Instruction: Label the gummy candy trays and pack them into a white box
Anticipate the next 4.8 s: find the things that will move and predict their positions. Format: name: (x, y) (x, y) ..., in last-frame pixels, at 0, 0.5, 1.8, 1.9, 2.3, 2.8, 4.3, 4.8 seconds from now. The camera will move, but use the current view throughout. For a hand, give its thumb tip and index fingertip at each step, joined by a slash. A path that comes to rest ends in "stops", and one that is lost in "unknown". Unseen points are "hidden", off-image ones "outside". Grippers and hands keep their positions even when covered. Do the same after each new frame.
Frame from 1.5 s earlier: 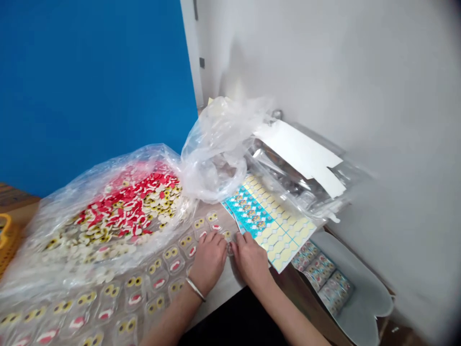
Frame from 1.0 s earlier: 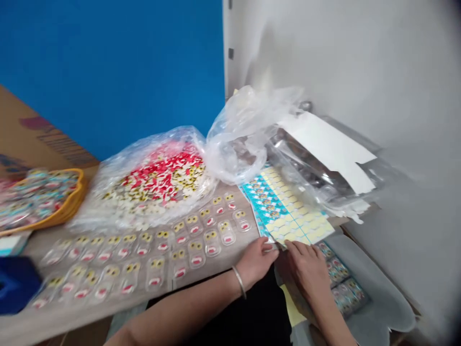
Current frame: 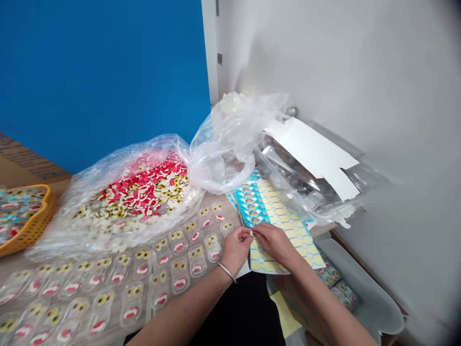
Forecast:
clear gummy candy tray: (228, 231) (228, 231) (228, 231) (228, 231) (228, 231) (230, 233) (243, 244) (245, 235)
blue printed label sticker: hidden hidden (248, 243) (237, 259) (230, 237) (232, 232) (242, 246) (244, 238)
left hand: (253, 238)/(253, 234) (254, 239)/(255, 235) (236, 249)/(238, 254) (231, 255)/(231, 261) (223, 237)/(224, 232) (224, 233)/(223, 234) (237, 240)/(240, 226) (245, 234)/(240, 238)
right hand: (256, 232)/(251, 235) (257, 230)/(256, 235) (240, 268)/(234, 262) (240, 264)/(236, 254) (237, 231)/(237, 232) (235, 227)/(235, 226) (248, 241)/(251, 236) (251, 234)/(254, 228)

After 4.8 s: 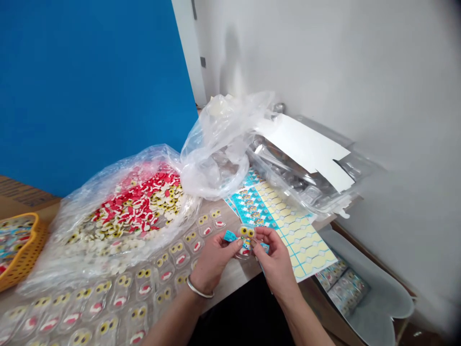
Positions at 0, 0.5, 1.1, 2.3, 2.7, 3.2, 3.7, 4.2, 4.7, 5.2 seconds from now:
clear gummy candy tray: (246, 241) (210, 267) (163, 280) (176, 280) (171, 286) (168, 277) (188, 277) (186, 264) (182, 268) (196, 259)
blue printed label sticker: (246, 243) (214, 264) (176, 274) (185, 275) (180, 278) (180, 271) (193, 271) (191, 259) (186, 265) (201, 258)
left hand: (245, 241)/(241, 245) (212, 262)/(215, 255) (168, 271)/(174, 265) (183, 272)/(186, 261) (176, 280)/(178, 267) (174, 270)/(174, 262) (190, 278)/(192, 265) (191, 260)/(189, 256) (191, 265)/(187, 262) (186, 259)/(188, 257)
right hand: (251, 240)/(254, 233) (219, 261)/(224, 244) (183, 279)/(194, 257) (191, 279)/(196, 261) (198, 274)/(201, 280) (198, 272)/(202, 279) (194, 265)/(196, 260) (203, 262)/(208, 244) (196, 264)/(198, 252) (208, 257)/(213, 250)

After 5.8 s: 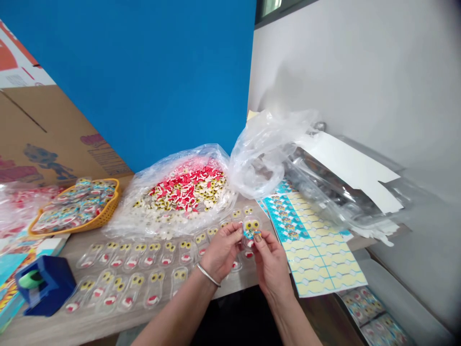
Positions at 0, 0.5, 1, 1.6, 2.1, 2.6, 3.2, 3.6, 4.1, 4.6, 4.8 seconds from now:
clear gummy candy tray: (251, 235) (249, 235) (249, 234) (246, 230) (243, 232) (239, 235) (237, 235) (237, 238) (236, 239) (239, 240) (237, 243)
blue printed label sticker: (251, 235) (249, 235) (249, 235) (244, 234) (240, 235) (235, 237) (238, 239) (237, 241) (235, 244) (239, 244) (236, 248)
left hand: (248, 230)/(246, 231) (247, 233)/(246, 232) (251, 233)/(249, 234) (250, 232)/(249, 229) (250, 236)/(244, 235) (247, 235)/(243, 235) (236, 224)/(234, 222) (236, 224)/(236, 224) (238, 225)/(235, 227) (243, 231)/(237, 226) (243, 231)/(237, 226)
right hand: (256, 236)/(255, 234) (255, 237)/(255, 233) (254, 235)/(252, 233) (252, 228)/(251, 223) (248, 230)/(249, 222) (246, 231)/(243, 228) (237, 243)/(240, 235) (238, 247)/(239, 247) (239, 239)/(242, 235) (244, 238)/(248, 237) (243, 238)/(245, 232)

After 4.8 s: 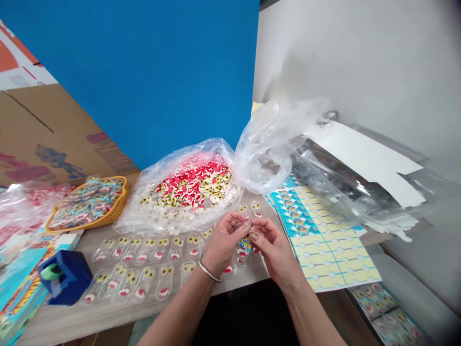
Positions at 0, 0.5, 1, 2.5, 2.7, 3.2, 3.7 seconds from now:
clear gummy candy tray: (246, 239) (250, 227) (250, 229) (249, 232) (250, 234) (251, 236) (252, 237)
blue printed label sticker: (245, 244) (249, 230) (246, 231) (249, 235) stops
left hand: (251, 227)/(245, 222) (250, 233)/(245, 225) (246, 232)/(242, 224) (236, 236)/(247, 238) (238, 237)/(248, 239) (243, 242)/(253, 245) (243, 246)/(252, 246)
right hand: (252, 234)/(254, 228) (264, 217)/(259, 218) (248, 228)/(248, 223) (258, 242)/(259, 246) (258, 243)/(261, 243) (257, 241)/(262, 247) (253, 236)/(251, 224)

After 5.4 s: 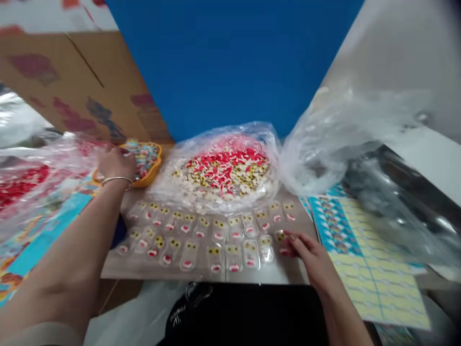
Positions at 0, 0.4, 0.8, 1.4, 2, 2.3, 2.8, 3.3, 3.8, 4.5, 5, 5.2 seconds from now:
clear plastic tray lid: hidden hidden (202, 295) (317, 251) (304, 242) (309, 249) (283, 262) (186, 291) (143, 254) (156, 247) hidden hidden
left hand: (144, 140)/(138, 155) (184, 274)/(178, 286) (201, 294)/(196, 299) (270, 274)/(270, 285) (270, 258)/(266, 261) (281, 249)/(276, 251) (274, 286)/(264, 258) (185, 290)/(185, 271) (148, 262)/(140, 246) (162, 252)/(157, 245) unknown
right hand: (291, 238)/(285, 235) (293, 266)/(287, 259) (266, 283)/(258, 267) (318, 243)/(318, 240) (311, 233)/(307, 236) (317, 239)/(311, 239) (291, 253)/(288, 247) (187, 274)/(188, 271) (182, 261)/(184, 258) (196, 260)/(196, 264) (266, 265)/(259, 261) (332, 287)/(331, 268)

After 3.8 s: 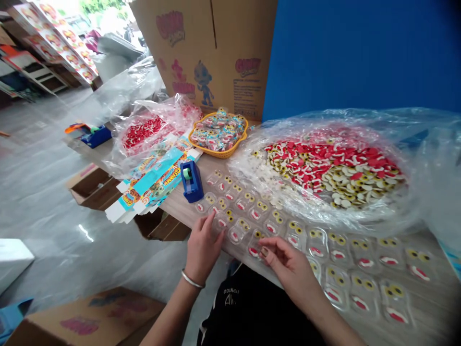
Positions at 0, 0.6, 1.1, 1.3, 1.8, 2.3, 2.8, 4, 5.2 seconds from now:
left hand: (221, 229)/(217, 212) (231, 225)/(227, 216) unknown
right hand: (263, 249)/(259, 245) (278, 257)/(271, 258) (386, 321)/(371, 307) outside outside outside outside outside outside

